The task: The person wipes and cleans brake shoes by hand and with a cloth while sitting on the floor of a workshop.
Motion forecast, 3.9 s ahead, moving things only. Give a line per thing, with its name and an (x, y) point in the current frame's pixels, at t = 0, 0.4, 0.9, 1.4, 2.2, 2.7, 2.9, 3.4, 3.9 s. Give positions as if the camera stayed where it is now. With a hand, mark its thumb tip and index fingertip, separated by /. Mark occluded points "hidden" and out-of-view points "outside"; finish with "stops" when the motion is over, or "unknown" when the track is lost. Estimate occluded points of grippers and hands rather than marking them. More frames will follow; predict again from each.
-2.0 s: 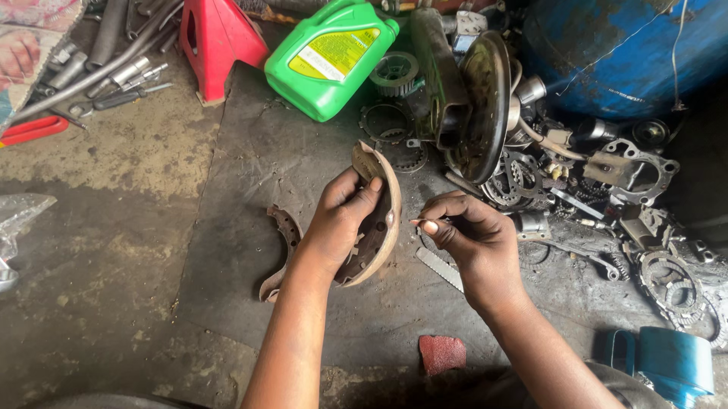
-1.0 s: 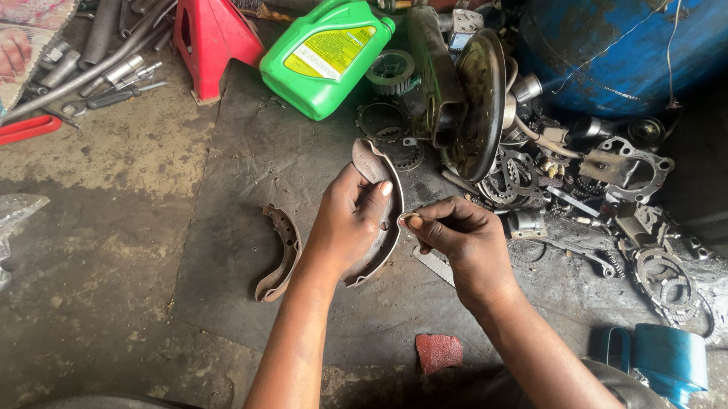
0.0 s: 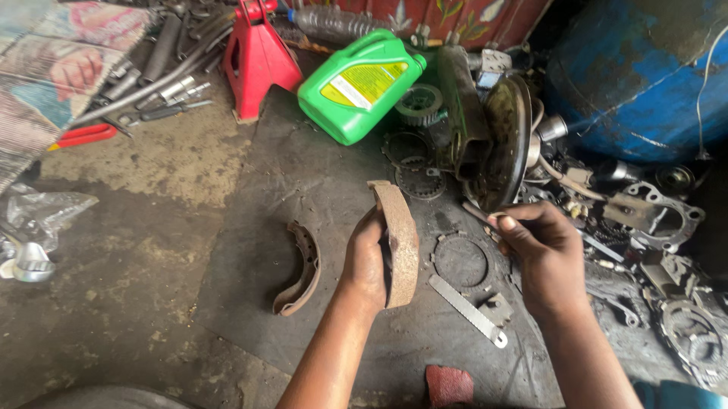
rusty curved brake shoe: (400, 242) (402, 245) (413, 250) (415, 246) (418, 232) (405, 241) (405, 240) (403, 245) (409, 247)
small folded piece of red sandpaper: (493, 217) (454, 233) (432, 250) hidden hidden hidden (467, 234) (432, 254) (434, 256)
left hand: (381, 202)/(402, 218) (390, 212)/(407, 224) (409, 221)/(426, 233) (399, 212)/(427, 214) (398, 208)/(423, 212) (384, 204)/(410, 206) (382, 202)/(408, 208) (382, 206)/(408, 216) (390, 210)/(414, 226)
right hand: (505, 220)/(507, 220) (466, 237)/(460, 235) (434, 254)/(441, 242) (477, 261)/(483, 269) (437, 254)/(450, 256) (479, 228)/(481, 230) (444, 247)/(458, 237) (436, 259)/(427, 253) (449, 258)/(435, 244)

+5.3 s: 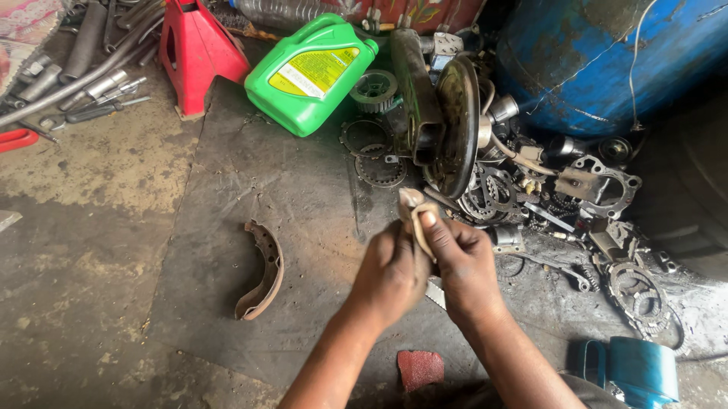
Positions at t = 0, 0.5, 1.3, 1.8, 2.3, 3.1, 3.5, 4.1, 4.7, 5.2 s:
rusty curved brake shoe: (417, 248) (409, 242) (416, 239) (404, 239) (395, 236) (396, 238) (398, 237) (406, 262) (412, 244) (414, 248)
small folded piece of red sandpaper: (422, 224) (414, 223) (444, 210) (414, 207) (409, 242) (420, 234) (412, 231) (423, 218) (425, 222) (426, 214)
left hand: (423, 227)/(435, 245) (398, 221)/(427, 238) (400, 215)/(429, 228) (391, 216)/(411, 232) (395, 227)/(397, 223) (390, 217)/(409, 241) (394, 223)/(410, 232) (414, 256)/(415, 226) (420, 243)/(419, 240) (425, 244)/(421, 237)
right hand: (431, 221)/(420, 245) (415, 242)/(404, 237) (449, 211)/(433, 203) (420, 221)/(417, 202) (402, 243)/(416, 253) (417, 240)/(418, 242) (415, 241)/(415, 243) (427, 226)/(430, 244) (436, 225)/(443, 248) (438, 210)/(446, 233)

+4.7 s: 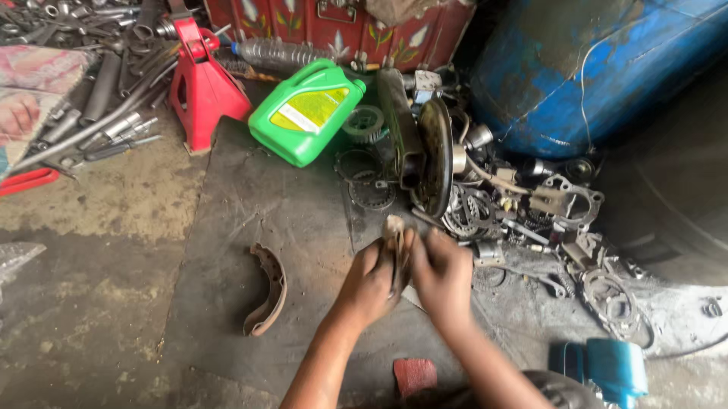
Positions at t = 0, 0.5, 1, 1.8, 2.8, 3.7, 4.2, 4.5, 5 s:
rusty curved brake shoe: (397, 259) (399, 263) (393, 260) (386, 257) (386, 264) (382, 262) (390, 263) (378, 269) (389, 274)
small folded piece of red sandpaper: (407, 239) (408, 231) (405, 238) hidden hidden (386, 282) (388, 268) (390, 260) (392, 248)
left hand: (404, 258)/(403, 256) (408, 259)/(405, 252) (391, 246)/(412, 260) (372, 231)/(397, 243) (376, 240)/(398, 252) (368, 240)/(390, 245) (381, 246)/(396, 273) (374, 251)/(383, 274) (392, 266)/(391, 259)
right hand: (417, 241)/(425, 261) (419, 228)/(426, 248) (413, 234)/(415, 250) (397, 273)/(408, 287) (394, 275)/(403, 289) (389, 281)/(401, 293) (401, 253)/(410, 263) (394, 267)/(399, 273) (403, 247)/(410, 269)

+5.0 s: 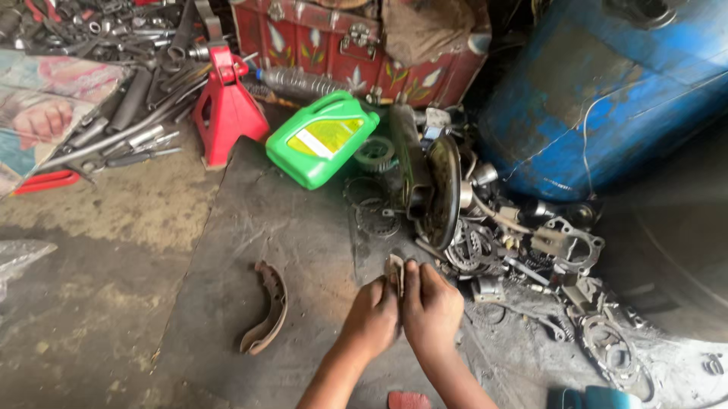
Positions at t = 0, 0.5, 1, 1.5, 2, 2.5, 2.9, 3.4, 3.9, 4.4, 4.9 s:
rusty curved brake shoe: (397, 295) (397, 289) (384, 280) (384, 278) (400, 288) (384, 281) (376, 279) (364, 277) (369, 271) (365, 273) (364, 267)
small folded piece of red sandpaper: (402, 270) (406, 275) (387, 294) (398, 282) (409, 269) (395, 264) (384, 261) (380, 268) (377, 276) (373, 285) (372, 295)
left hand: (401, 288)/(399, 282) (393, 276)/(393, 287) (377, 264)/(389, 279) (373, 259)/(400, 266) (406, 281)/(407, 275) (374, 253)/(393, 277) (367, 257)/(385, 271) (344, 253)/(361, 244) (352, 250)/(373, 256) (344, 255)/(363, 267) (333, 252)/(353, 254)
right hand: (413, 270)/(419, 293) (415, 270)/(422, 294) (389, 296)/(401, 315) (396, 291)/(403, 306) (415, 267)/(427, 289) (396, 284)/(402, 293) (387, 259)/(400, 282) (364, 314)/(378, 320) (378, 297)/(395, 310) (379, 288)/(395, 304) (375, 287)/(395, 303)

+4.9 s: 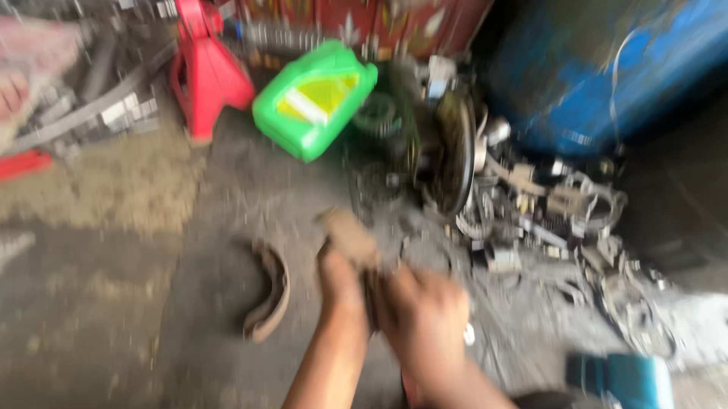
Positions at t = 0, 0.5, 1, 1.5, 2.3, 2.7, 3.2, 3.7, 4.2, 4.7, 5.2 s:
rusty curved brake shoe: (363, 259) (374, 270) (358, 276) (353, 273) (369, 277) (365, 275) (356, 279) (352, 284) (365, 289) (352, 264) (353, 256)
small folded piece of red sandpaper: (373, 290) (372, 302) (372, 314) (360, 277) (380, 316) (376, 285) (371, 313) (359, 287) hidden hidden hidden
left hand: (329, 246)/(350, 246) (347, 247)/(362, 256) (324, 244)/(346, 250) (337, 259)/(345, 256) (326, 245)/(356, 260) (337, 261)/(361, 260) (312, 252)/(344, 255) (314, 258)/(338, 264) (322, 253)/(359, 261) (323, 241)/(347, 239) (309, 228)/(336, 245)
right hand: (376, 281)/(397, 297) (386, 284)/(405, 295) (368, 303)/(395, 327) (367, 274)/(386, 292) (380, 307)/(397, 325) (384, 283)/(404, 298) (370, 304)/(390, 322) (366, 292)/(388, 309) (371, 307)/(388, 317) (368, 287)/(385, 299) (371, 281)/(388, 299)

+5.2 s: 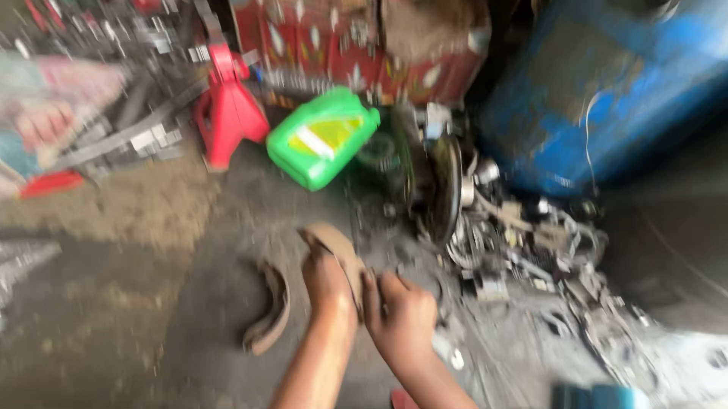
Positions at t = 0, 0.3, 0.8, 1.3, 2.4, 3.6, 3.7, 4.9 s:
rusty curved brake shoe: (351, 267) (354, 281) (339, 276) (336, 286) (326, 290) (333, 281) (334, 283) (344, 309)
small folded piece of red sandpaper: hidden (380, 317) (449, 256) (452, 252) (436, 261) (396, 266) (390, 274) (387, 277)
left hand: (313, 238)/(336, 255) (328, 246)/(346, 251) (330, 245)/(334, 247) (337, 274)/(329, 270) (322, 279)/(313, 280) (314, 257)/(331, 251) (317, 259)/(332, 254) (337, 287)/(354, 293)
right hand: (366, 290)/(381, 309) (383, 298)/(395, 319) (455, 249)/(450, 273) (457, 244)/(453, 269) (440, 253)/(440, 279) (397, 269)/(396, 271) (393, 271)/(396, 272) (385, 285)/(387, 269)

